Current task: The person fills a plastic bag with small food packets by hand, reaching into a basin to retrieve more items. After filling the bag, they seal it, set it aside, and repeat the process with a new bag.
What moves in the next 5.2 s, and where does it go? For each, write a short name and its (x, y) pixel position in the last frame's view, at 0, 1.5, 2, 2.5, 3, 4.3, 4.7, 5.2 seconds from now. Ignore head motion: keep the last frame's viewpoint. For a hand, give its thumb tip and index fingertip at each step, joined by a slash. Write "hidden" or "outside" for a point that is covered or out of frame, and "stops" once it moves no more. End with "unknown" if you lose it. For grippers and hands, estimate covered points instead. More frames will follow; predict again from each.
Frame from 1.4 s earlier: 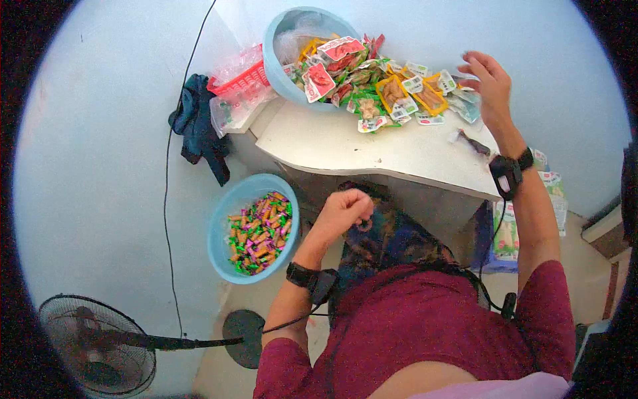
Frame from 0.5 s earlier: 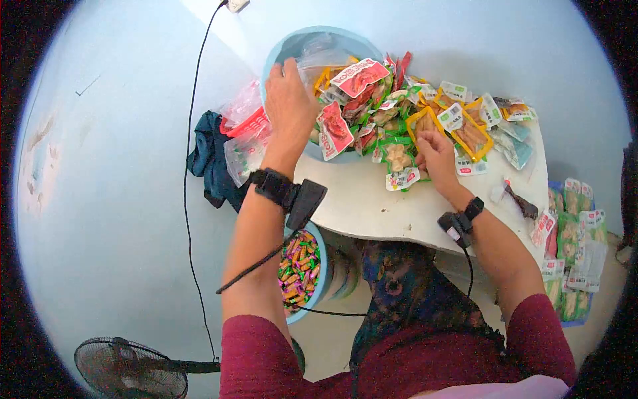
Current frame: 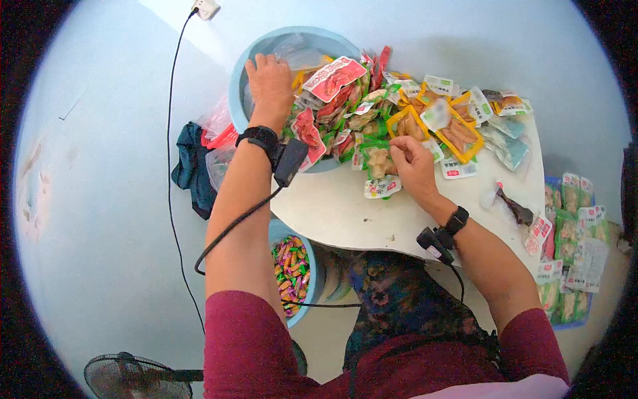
clear plastic zip bag: (294, 55) (294, 46) (332, 165) (325, 190) (316, 211) (340, 215) (346, 216) (354, 219)
left hand: (281, 74)/(280, 68) (245, 40)/(256, 52) (286, 214)/(295, 209) (288, 238)/(294, 234) (277, 248)/(286, 246) (299, 212)/(301, 207) (306, 217)/(311, 218) (307, 219)/(318, 226)
right hand: (393, 149)/(392, 145) (400, 134)/(392, 136) (378, 164)/(372, 166) (373, 182)/(365, 176) (369, 197)/(363, 192) (370, 200)/(376, 203) (366, 186)/(371, 193) (368, 171)/(370, 182)

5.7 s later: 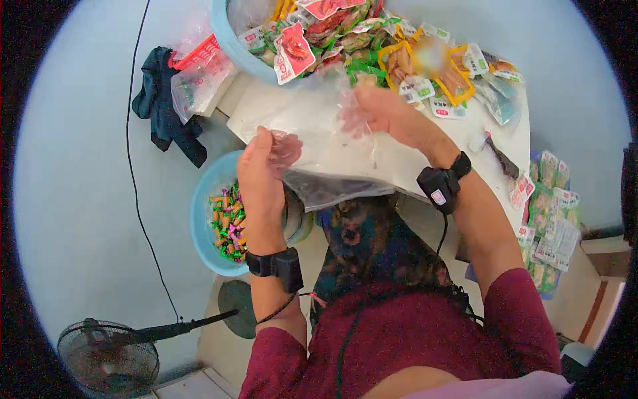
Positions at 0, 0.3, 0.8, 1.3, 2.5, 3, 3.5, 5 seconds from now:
clear plastic zip bag: (324, 138) (289, 136) (300, 143) (303, 133) (306, 116) (309, 118) (303, 124) (305, 118)
green-edged snack packet: (365, 74) (365, 74) (365, 74) (365, 74) (365, 74) (365, 74) (365, 74) (375, 116)
left hand: (260, 130)/(281, 136) (225, 150)/(244, 144) (247, 155)/(233, 151) (339, 154)/(334, 150) (323, 128)/(321, 127) (336, 136)/(331, 131) (316, 131)/(314, 127) (325, 121)/(322, 118)
right hand: (360, 92)/(349, 108) (353, 163)/(346, 158) (348, 124)/(353, 129) (340, 116)/(350, 128) (337, 142)/(347, 136) (346, 156)/(342, 142) (344, 158)/(333, 149) (400, 84)/(394, 87)

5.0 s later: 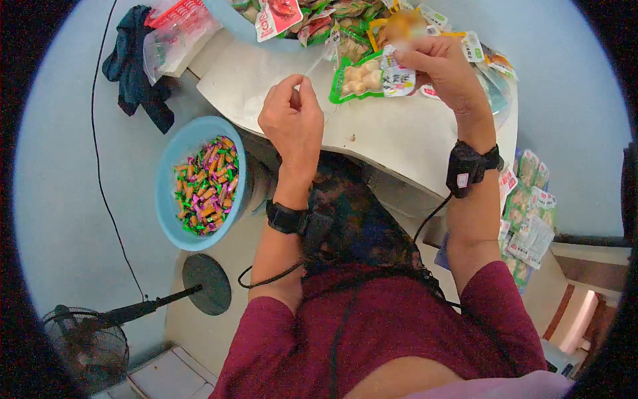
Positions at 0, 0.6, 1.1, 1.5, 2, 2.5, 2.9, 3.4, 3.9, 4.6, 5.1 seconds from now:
clear plastic zip bag: (284, 78) (277, 85) (290, 95) (294, 90) (298, 92) (295, 93) (290, 92) (285, 92) (286, 90) (291, 91) (292, 89)
green-edged snack packet: (371, 78) (345, 90) (276, 115) (271, 111) (268, 109) (265, 110) (266, 112) (265, 113) (265, 111) (271, 103) (263, 103)
green-edged snack packet: (381, 80) (381, 80) (381, 80) (381, 80) (370, 77) (398, 79) (370, 97) (316, 82) (315, 80) (322, 84) (321, 82)
left hand: (305, 84)/(303, 80) (308, 81)/(302, 78) (332, 88)/(329, 83) (326, 88)/(323, 83) (323, 91)/(319, 87) (319, 90)/(315, 85) (321, 86)/(318, 82) (330, 91)/(326, 85) (341, 98)/(336, 88) (304, 120)/(303, 111) (316, 115)/(302, 95)
right hand: (396, 53)/(388, 56) (365, 71)/(357, 72) (318, 114)/(311, 107) (320, 119)/(315, 108) (398, 85)/(388, 73) (398, 52)/(403, 61) (382, 63)/(380, 69) (339, 78)/(332, 78) (338, 83)/(328, 65) (341, 84)/(334, 69) (344, 81)/(333, 70)

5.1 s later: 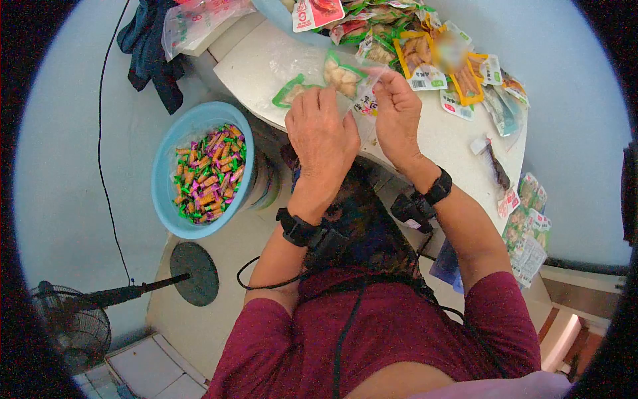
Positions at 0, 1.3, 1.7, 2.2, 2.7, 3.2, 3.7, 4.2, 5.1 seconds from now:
clear plastic zip bag: (324, 85) (328, 86) (326, 87) (327, 89) (329, 90) (334, 93) (339, 98) (338, 96) (345, 89)
green-edged snack packet: (351, 83) (343, 79) (342, 84) (335, 87) (327, 81) (326, 77) (321, 73) (325, 75) (340, 73)
left hand: (345, 114)/(334, 92) (374, 102)/(371, 89) (372, 108)/(371, 94) (373, 111)/(372, 96) (374, 116)/(376, 98) (380, 131)/(385, 109) (358, 98)/(343, 73) (342, 104)/(334, 98) (367, 109)/(350, 90)
right hand: (376, 85)/(367, 72) (361, 92)/(354, 72) (361, 96)/(360, 85) (354, 107)/(352, 98) (349, 116)/(343, 98) (341, 112)/(338, 88) (334, 124)/(326, 95) (339, 118)/(334, 86) (399, 61)/(391, 41)

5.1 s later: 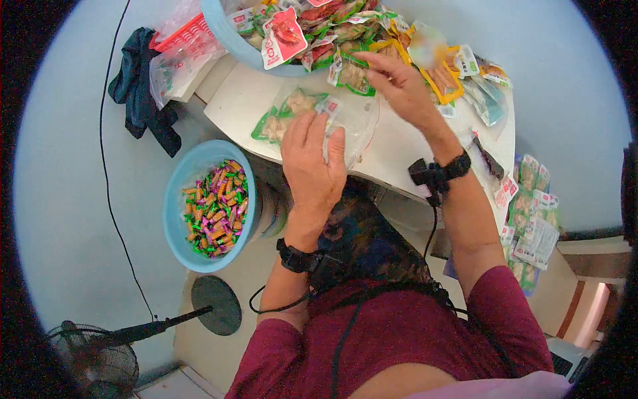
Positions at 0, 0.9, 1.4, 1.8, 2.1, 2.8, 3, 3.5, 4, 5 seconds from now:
clear plastic zip bag: (317, 118) (310, 121) (307, 128) (303, 131) (301, 133) (291, 131) (292, 133) (291, 131) (294, 128) (311, 123)
green-edged snack packet: (272, 128) (277, 132) (274, 136) (276, 138) (277, 139) (266, 137) (266, 139) (254, 139) (261, 136) (276, 128)
green-edged snack packet: (309, 104) (308, 109) (300, 114) (306, 116) (305, 115) (282, 113) (280, 115) (278, 112) (288, 112) (313, 107)
green-edged snack packet: (352, 74) (346, 76) (364, 70) (427, 109) (393, 149) (352, 132) (336, 129) (293, 126) (276, 134) (285, 130)
left hand: (341, 133)/(322, 117) (345, 152)/(342, 145) (345, 150)/(341, 148) (345, 144)/(342, 141) (346, 143)/(341, 141) (339, 139)/(336, 132) (340, 141)/(337, 134) (341, 145)/(339, 136) (335, 144)/(335, 133) (349, 141)/(348, 134)
right hand: (365, 77)/(355, 60) (336, 87)/(356, 80) (363, 60)/(376, 60) (460, 116)/(453, 111) (425, 154)/(424, 152) (374, 150)/(363, 133) (363, 146)/(352, 129) (334, 162)/(327, 146) (317, 138)/(310, 140) (424, 89)/(417, 83)

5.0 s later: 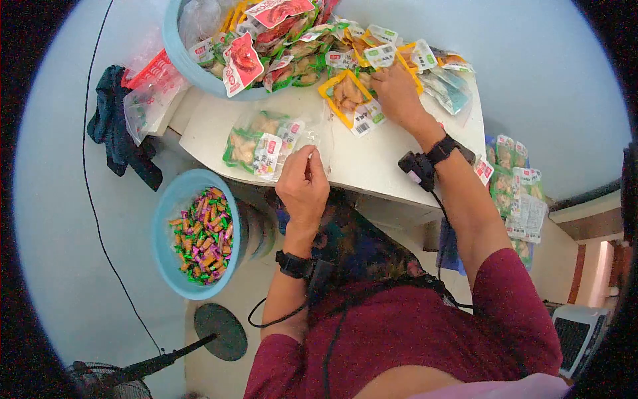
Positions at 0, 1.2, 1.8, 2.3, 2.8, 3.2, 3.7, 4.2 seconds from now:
clear plastic zip bag: (276, 142) (276, 138) (275, 139) (273, 142) (264, 145) (259, 143) (256, 143) (262, 141)
green-edged snack packet: (244, 152) (250, 152) (249, 151) (246, 152) (243, 155) (240, 156) (236, 156) (232, 160)
green-edged snack packet: (276, 127) (282, 125) (280, 126) (273, 125) (264, 127) (259, 127) (253, 126) hidden
green-edged snack packet: (253, 152) (258, 151) (256, 150) (254, 152) (250, 154) (245, 154) (243, 154) (240, 159)
green-edged snack packet: (367, 80) (368, 107) (382, 124) (394, 125) (351, 126) (350, 123) (331, 123) (289, 121)
left hand: (314, 153)/(312, 147) (315, 144)/(312, 139) (316, 145)/(313, 141) (314, 145)/(310, 140) (305, 136)/(301, 130) (295, 132)/(291, 127) (298, 132)/(296, 127) (305, 143)/(303, 136)
right hand: (383, 90)/(376, 86) (388, 105)/(363, 97) (381, 114)/(378, 90) (393, 102)/(394, 93) (363, 106)/(362, 97) (361, 110)/(356, 100) (347, 104)/(338, 104) (317, 116)/(309, 115)

